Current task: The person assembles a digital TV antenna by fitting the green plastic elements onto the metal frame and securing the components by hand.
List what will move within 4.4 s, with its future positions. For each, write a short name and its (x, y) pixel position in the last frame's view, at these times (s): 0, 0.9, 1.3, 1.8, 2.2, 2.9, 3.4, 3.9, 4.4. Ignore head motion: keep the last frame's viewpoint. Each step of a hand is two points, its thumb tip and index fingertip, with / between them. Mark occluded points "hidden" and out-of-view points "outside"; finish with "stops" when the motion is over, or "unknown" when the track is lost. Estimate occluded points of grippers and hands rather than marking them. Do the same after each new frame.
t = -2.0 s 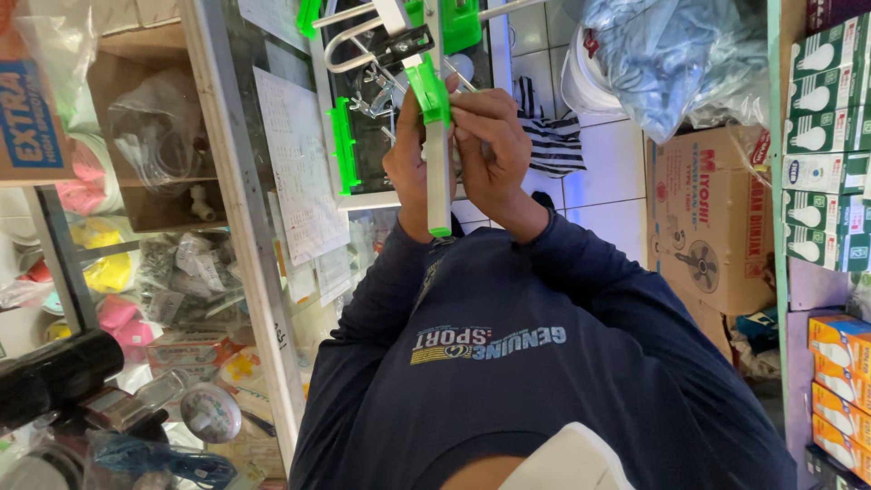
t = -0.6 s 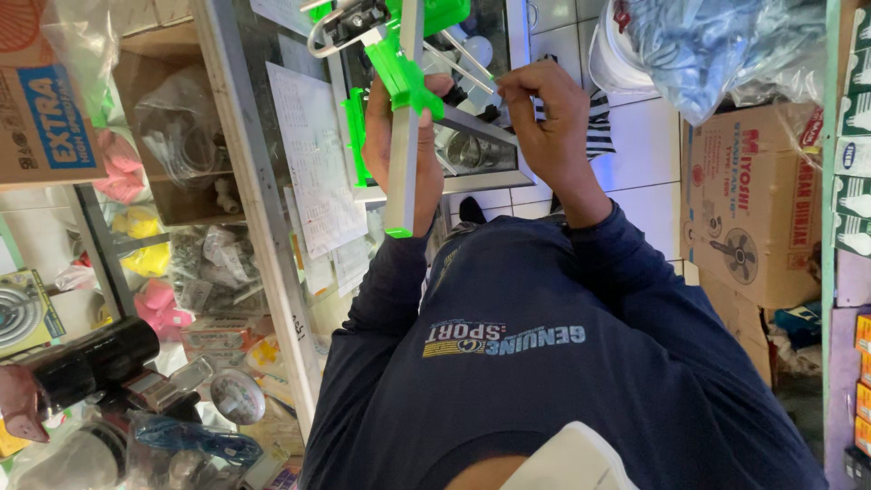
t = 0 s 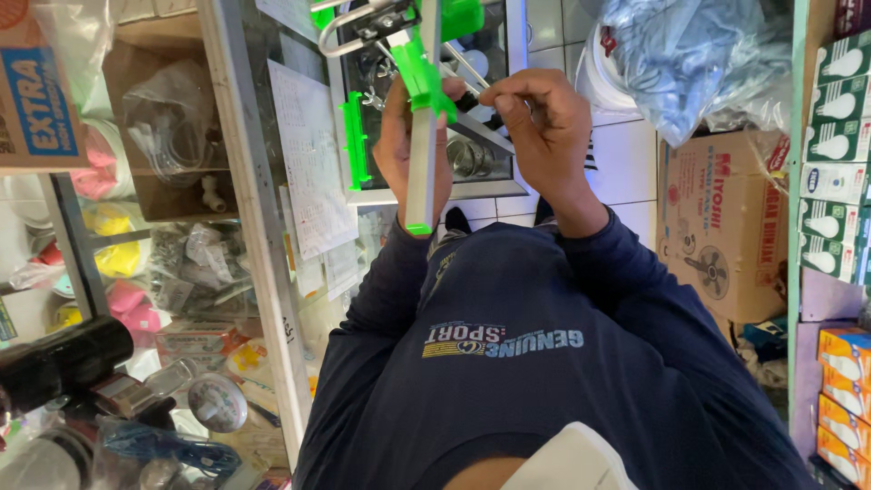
TV antenna with metal frame and green plastic fittings: (421, 65) (432, 63) (435, 66) (441, 71) (436, 75) (437, 79) (438, 79) (440, 76) (429, 76)
left hand: (438, 110)/(410, 65) (453, 117)/(421, 75) (409, 117)/(413, 87) (427, 101)/(431, 106) (422, 104)/(424, 109) (428, 107)/(425, 110) (425, 114)/(423, 109) (438, 124)/(431, 98) (451, 124)/(453, 106)
right hand: (506, 99)/(507, 90) (465, 65)/(463, 55) (463, 56)/(465, 50) (467, 61)/(471, 57) (458, 66)/(460, 60) (456, 70)/(460, 61) (458, 69)/(462, 60) (456, 70)/(462, 60) (488, 59)/(487, 57)

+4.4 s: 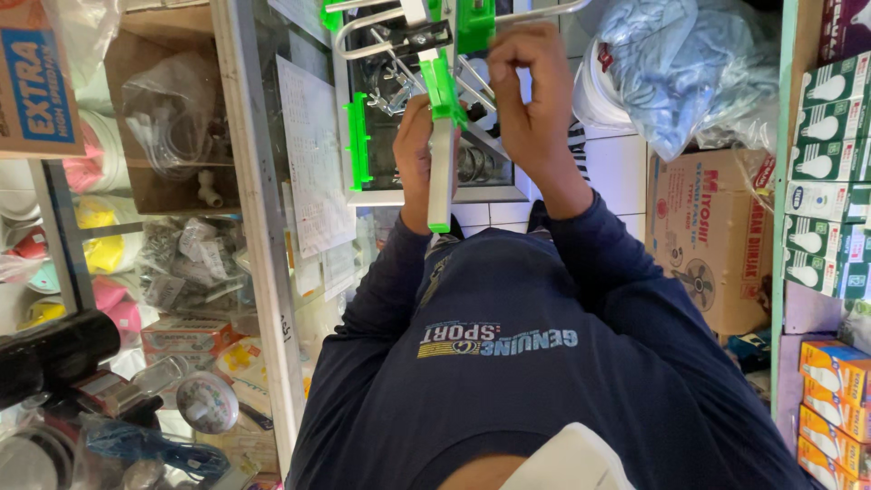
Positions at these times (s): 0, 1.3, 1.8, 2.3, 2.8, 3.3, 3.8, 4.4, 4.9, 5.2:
TV antenna with metal frame and green plastic fittings: (438, 73) (449, 74) (451, 72) (452, 72) (448, 68) (449, 66) (451, 68) (459, 70) stops
right hand: (500, 58)/(499, 56) (474, 104)/(476, 98) (474, 105)/(479, 100) (475, 104)/(483, 96) (470, 129)/(477, 101) (474, 133)/(471, 98) (470, 134)/(474, 95) (468, 127)/(484, 95) stops

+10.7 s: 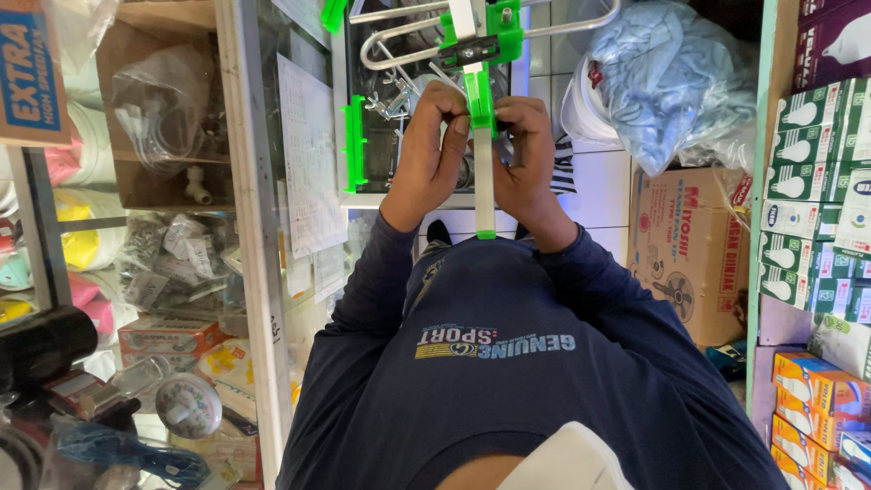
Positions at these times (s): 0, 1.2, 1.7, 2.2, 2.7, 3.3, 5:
TV antenna with metal frame and green plastic fittings: (478, 84) (483, 83) (476, 89) (475, 90) (476, 89) (430, 87) (435, 100)
left hand: (466, 119)/(463, 115) (470, 119)/(467, 115) (462, 110)/(464, 120) (461, 116)/(466, 111) (462, 114)/(466, 114) (458, 114)/(435, 70) unknown
right hand: (484, 136)/(502, 109) (483, 138)/(506, 108) (482, 139)/(501, 110) (480, 139)/(498, 113) (481, 139)/(498, 114) (478, 142)/(484, 105) (412, 151)/(417, 127)

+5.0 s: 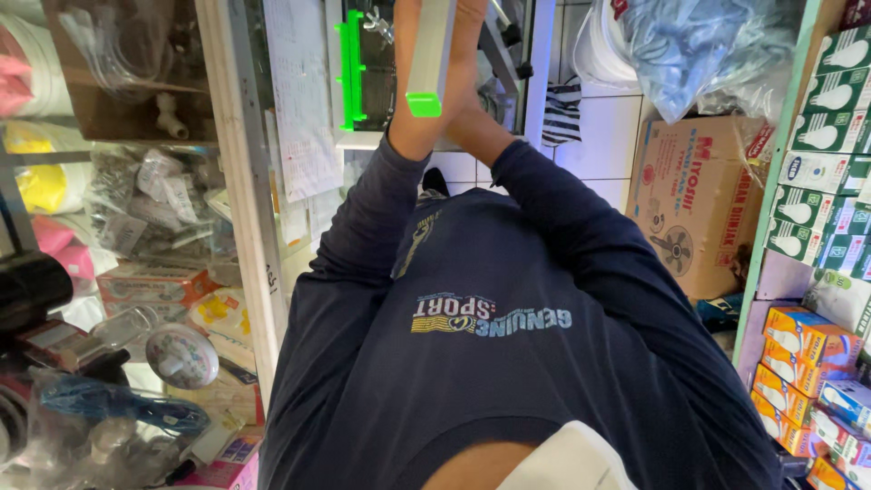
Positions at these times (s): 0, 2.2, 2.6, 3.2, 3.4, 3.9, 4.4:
TV antenna with metal frame and green plastic fittings: (437, 20) outside outside outside outside outside outside
right hand: (410, 85)/(415, 54) (497, 0)/outside outside (448, 59)/outside (452, 54)/outside (517, 27)/outside (587, 40)/outside

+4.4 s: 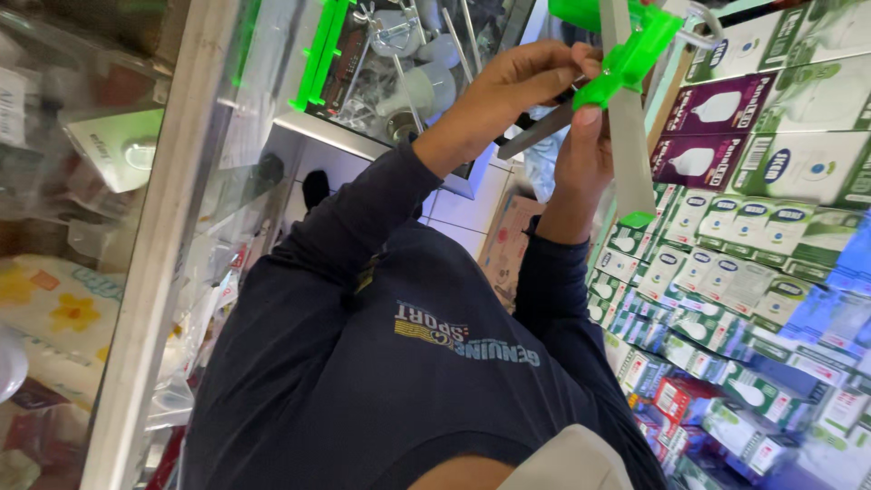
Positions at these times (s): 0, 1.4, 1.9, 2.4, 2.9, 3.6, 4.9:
TV antenna with metal frame and green plastic fittings: (623, 63) (637, 77) (624, 70) (623, 75) (846, 89) outside outside
left hand: (565, 78)/(587, 71) (545, 106)/(555, 99) (553, 105)/(560, 91) (572, 104)/(581, 86) (707, 71)/(713, 72) (799, 150)/(823, 116) (569, 60)/(569, 34)
right hand: (589, 113)/(592, 65) (608, 123)/(598, 85) (593, 121)/(584, 91) (592, 127)/(598, 92) (779, 144)/(797, 106) (803, 172)/(831, 126) (558, 71)/(613, 38)

